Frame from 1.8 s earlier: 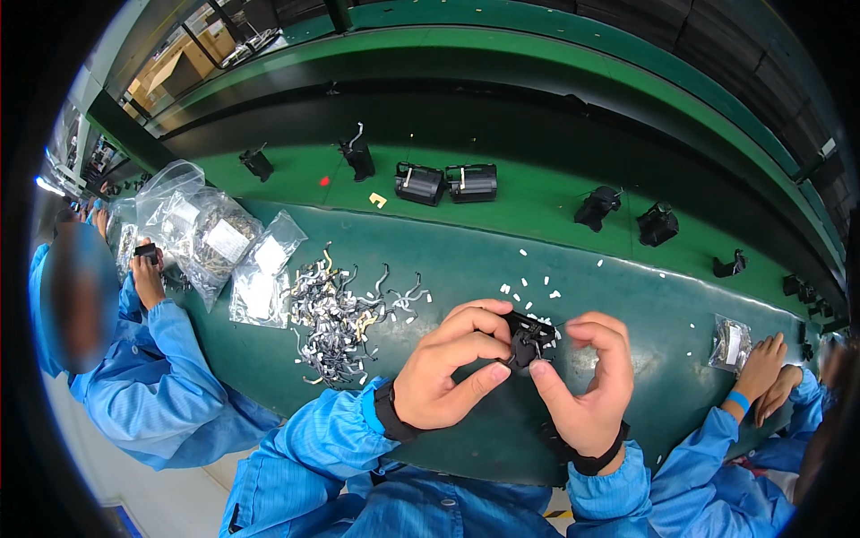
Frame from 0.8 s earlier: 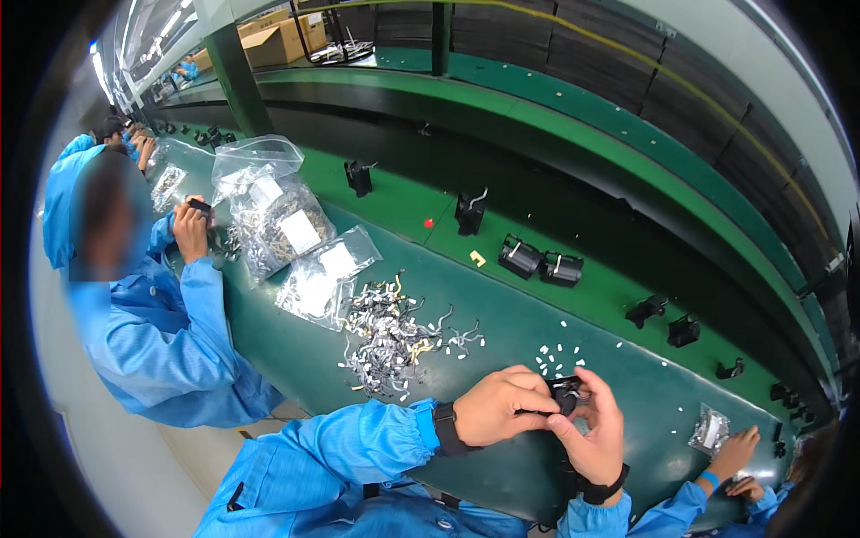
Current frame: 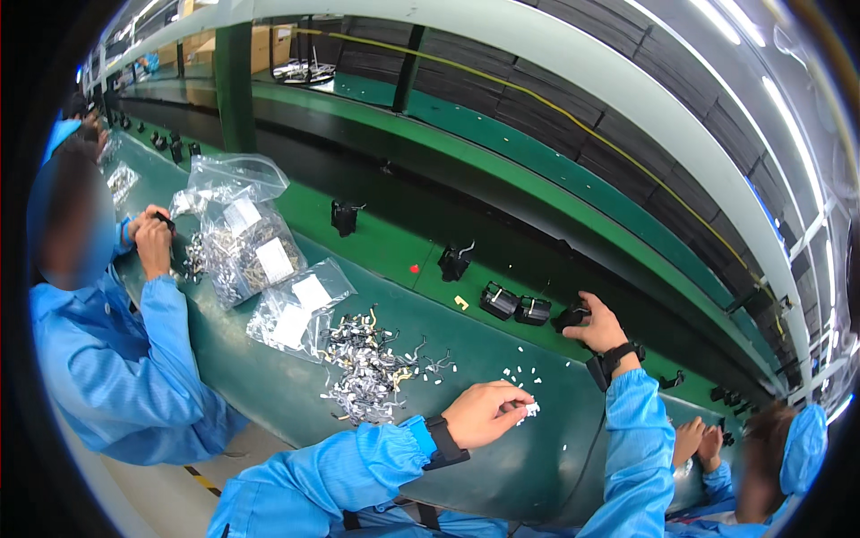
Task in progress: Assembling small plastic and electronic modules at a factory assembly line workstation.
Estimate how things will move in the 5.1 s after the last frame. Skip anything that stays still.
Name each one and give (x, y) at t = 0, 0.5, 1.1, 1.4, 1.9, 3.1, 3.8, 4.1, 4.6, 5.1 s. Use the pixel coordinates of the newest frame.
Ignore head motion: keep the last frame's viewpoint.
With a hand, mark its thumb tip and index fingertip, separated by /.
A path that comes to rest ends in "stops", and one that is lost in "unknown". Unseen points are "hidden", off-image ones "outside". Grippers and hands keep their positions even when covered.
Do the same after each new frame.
black plastic module: (571, 317) (593, 326) stops
black plastic module: (499, 301) (499, 301) (499, 301) (499, 301) (499, 301) (499, 301) (586, 332) (534, 397) (519, 386) (513, 390)
small yellowish flex cable: hidden (452, 353) (520, 343) (529, 392) (523, 401) (521, 415) (572, 362) (591, 339) (549, 413) (523, 431)
left hand: (526, 411)/(531, 401) (539, 465)/(553, 456) (525, 403)/(525, 391) (524, 397)/(523, 388) (516, 408)/(517, 401) (514, 407)/(521, 413) (524, 394)/(531, 392) (528, 422)/(551, 368) (486, 360)/(519, 383) (505, 378)/(507, 388)
right hand: (571, 332)/(586, 296) (466, 354)/(461, 345) (523, 355)/(524, 349) (534, 405)/(534, 396) (530, 408)/(535, 399) (528, 412)/(529, 402) (578, 339)/(614, 300) (548, 391)/(597, 351) (564, 419)/(569, 412) (535, 440)/(541, 436)

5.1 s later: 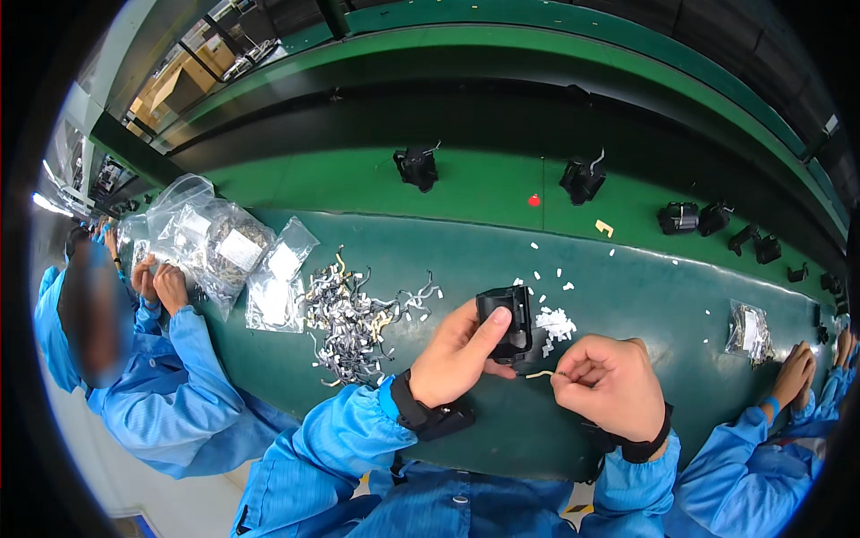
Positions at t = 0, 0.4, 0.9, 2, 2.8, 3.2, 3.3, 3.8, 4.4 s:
black plastic module: (505, 321) (509, 345) (519, 361) (513, 341) (534, 352) (524, 370) (521, 372) (518, 379) (517, 380)
small yellowish flex cable: (540, 374) (538, 382) (531, 388) (510, 381) (505, 399) (497, 409) stops
left hand: (496, 303)/(518, 310) (511, 339)/(501, 336) (518, 361)/(502, 352) (509, 339)/(501, 316) (520, 341)/(534, 323) (507, 325)/(547, 331) (502, 320)/(543, 340) (487, 305)/(542, 352) (501, 312)/(535, 353)
right hand: (558, 385)/(568, 379) (557, 389)/(568, 385) (544, 396)/(556, 387) (522, 388)/(533, 379) (518, 399)/(517, 371) (514, 409)/(502, 379) (513, 409)/(499, 381) (519, 405)/(503, 386) (520, 410)/(506, 382)

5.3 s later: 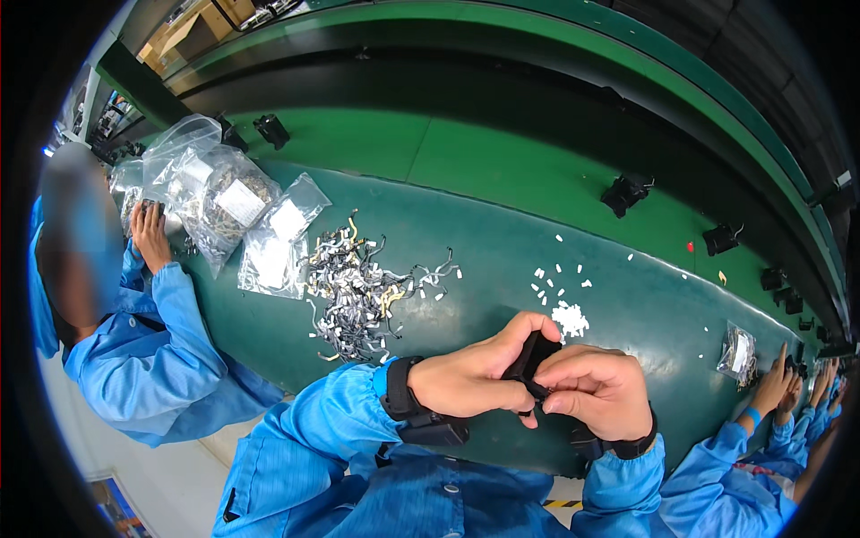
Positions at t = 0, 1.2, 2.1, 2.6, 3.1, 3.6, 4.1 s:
black plastic module: (532, 366) (533, 351) (539, 370) (538, 381) (545, 353) stops
left hand: (534, 403)/(559, 340) (545, 379)/(553, 317) (543, 391)/(562, 339) (534, 417)/(568, 358) (547, 333)/(558, 330) (543, 369)/(539, 337) (536, 363)/(542, 345)
right hand: (548, 406)/(540, 380) (555, 381)/(562, 365) (552, 414)/(558, 397) (546, 425)/(557, 412) (568, 356)/(571, 346) (559, 372)/(575, 363) (558, 369)/(572, 360)

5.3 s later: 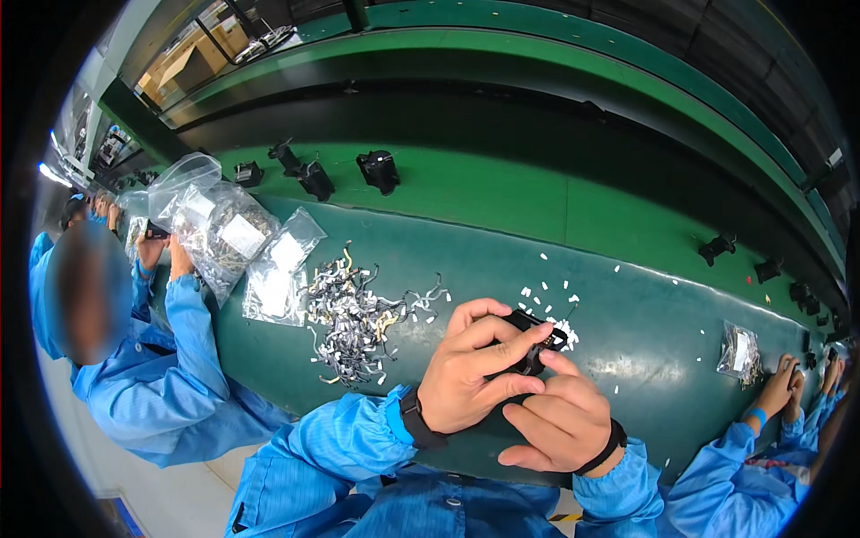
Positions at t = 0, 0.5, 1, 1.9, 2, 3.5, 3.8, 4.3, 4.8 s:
black plastic module: (533, 342) (518, 355) (562, 252) (611, 210) stops
small gray flex cable: hidden (422, 301) (422, 301) (422, 301) (422, 297) (441, 280) (429, 301) (527, 327) (532, 346)
left hand: (542, 395)/(547, 329) (545, 371)/(550, 316) (498, 317)/(509, 267) (557, 389)/(580, 403) (558, 389)/(581, 404) (539, 386)/(554, 383) (538, 384)/(546, 383) (495, 321)/(499, 287) (506, 340)/(510, 335)
right hand: (495, 451)/(516, 412) (517, 404)/(548, 361) (570, 261)/(582, 219) (459, 305)/(456, 293) (459, 304)/(457, 291) (478, 284)/(474, 277) (469, 291)/(467, 283) (560, 329)/(555, 315) (570, 364)/(562, 352)

